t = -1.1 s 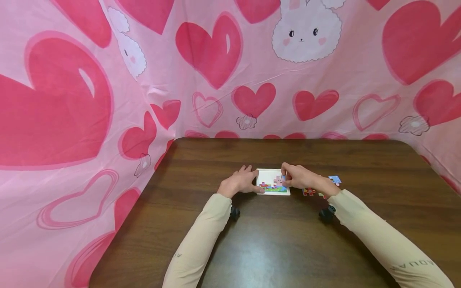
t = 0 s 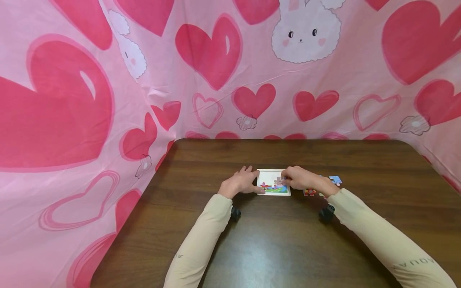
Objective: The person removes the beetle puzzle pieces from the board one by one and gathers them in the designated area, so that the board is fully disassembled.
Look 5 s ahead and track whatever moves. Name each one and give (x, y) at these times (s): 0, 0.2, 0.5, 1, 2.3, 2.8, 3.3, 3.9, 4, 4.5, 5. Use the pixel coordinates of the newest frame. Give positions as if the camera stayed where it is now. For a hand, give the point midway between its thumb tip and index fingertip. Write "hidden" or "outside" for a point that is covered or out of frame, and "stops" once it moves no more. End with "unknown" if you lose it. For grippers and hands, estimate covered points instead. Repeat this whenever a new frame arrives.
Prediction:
pink puzzle piece: (279, 182) (279, 181) (280, 181) (290, 180) (318, 179) (330, 182) (337, 190) (339, 193) stops
right hand: (284, 184) (284, 184) (286, 183) (295, 184) (325, 183) (335, 184) (340, 190) (343, 191) (343, 192) (333, 186) (318, 184)

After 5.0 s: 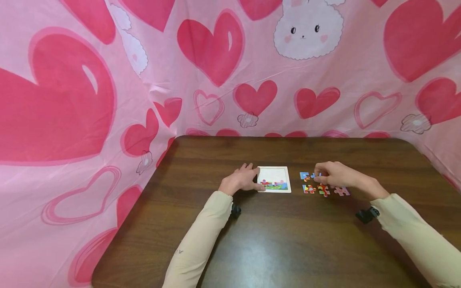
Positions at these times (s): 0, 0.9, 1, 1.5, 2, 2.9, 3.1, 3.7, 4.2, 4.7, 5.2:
red and green corner puzzle piece: (265, 185) (265, 185) (265, 185) (265, 185) (265, 185) (266, 185) (266, 184) (266, 183) (266, 182) (274, 182) (285, 185)
right hand: (318, 181) (294, 184) (291, 185) (282, 185) (274, 185) (270, 187) (270, 186) (269, 184) (269, 183) (278, 182) (290, 187)

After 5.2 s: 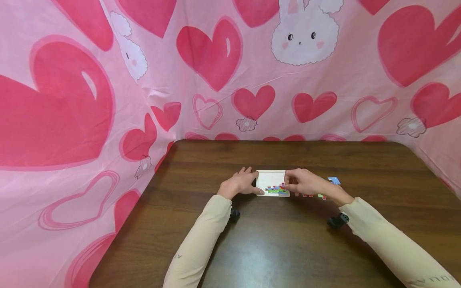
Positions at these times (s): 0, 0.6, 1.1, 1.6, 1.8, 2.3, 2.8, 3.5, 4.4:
red and green corner puzzle piece: (283, 189) (293, 194) (303, 201) (310, 206) stops
right hand: (288, 190) (297, 194) (304, 198) (312, 204) (313, 206) (314, 205) (298, 194) (283, 190) (277, 191)

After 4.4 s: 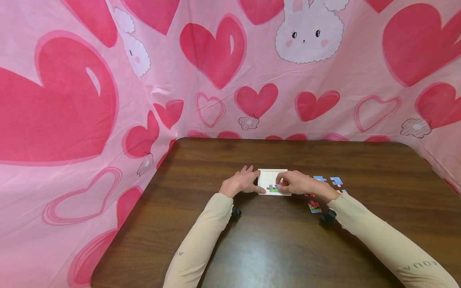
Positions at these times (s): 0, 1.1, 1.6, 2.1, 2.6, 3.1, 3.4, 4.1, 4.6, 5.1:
green and purple edge puzzle piece: (274, 189) (273, 188) (273, 187) (275, 187) (282, 188) (293, 189) (299, 191) (313, 193) (324, 201) (329, 206)
right hand: (279, 190) (279, 190) (279, 188) (280, 188) (288, 189) (300, 191) (304, 192) (318, 194) (327, 200) (333, 204)

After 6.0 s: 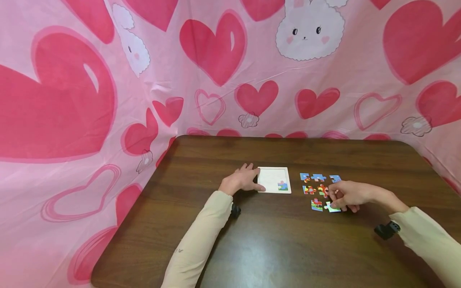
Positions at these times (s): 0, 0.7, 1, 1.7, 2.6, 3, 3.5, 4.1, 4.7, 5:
right hand: (336, 206) (327, 199) (318, 196) (300, 199) (286, 189) (287, 189) (286, 189) (286, 189) (287, 185) (290, 184)

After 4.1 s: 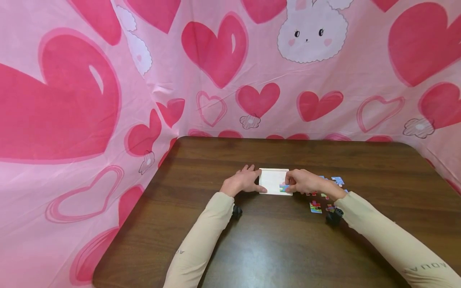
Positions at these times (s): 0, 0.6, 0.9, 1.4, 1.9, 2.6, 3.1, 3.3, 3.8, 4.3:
blue and pink corner puzzle piece: (285, 188) (285, 187) (287, 185) (297, 185) (310, 189) (328, 194) (343, 200) (347, 203) (353, 208) (354, 209)
right hand: (288, 190) (289, 187) (292, 185) (301, 185) (315, 190) (333, 193) (346, 197) (349, 199) (355, 205) (357, 207)

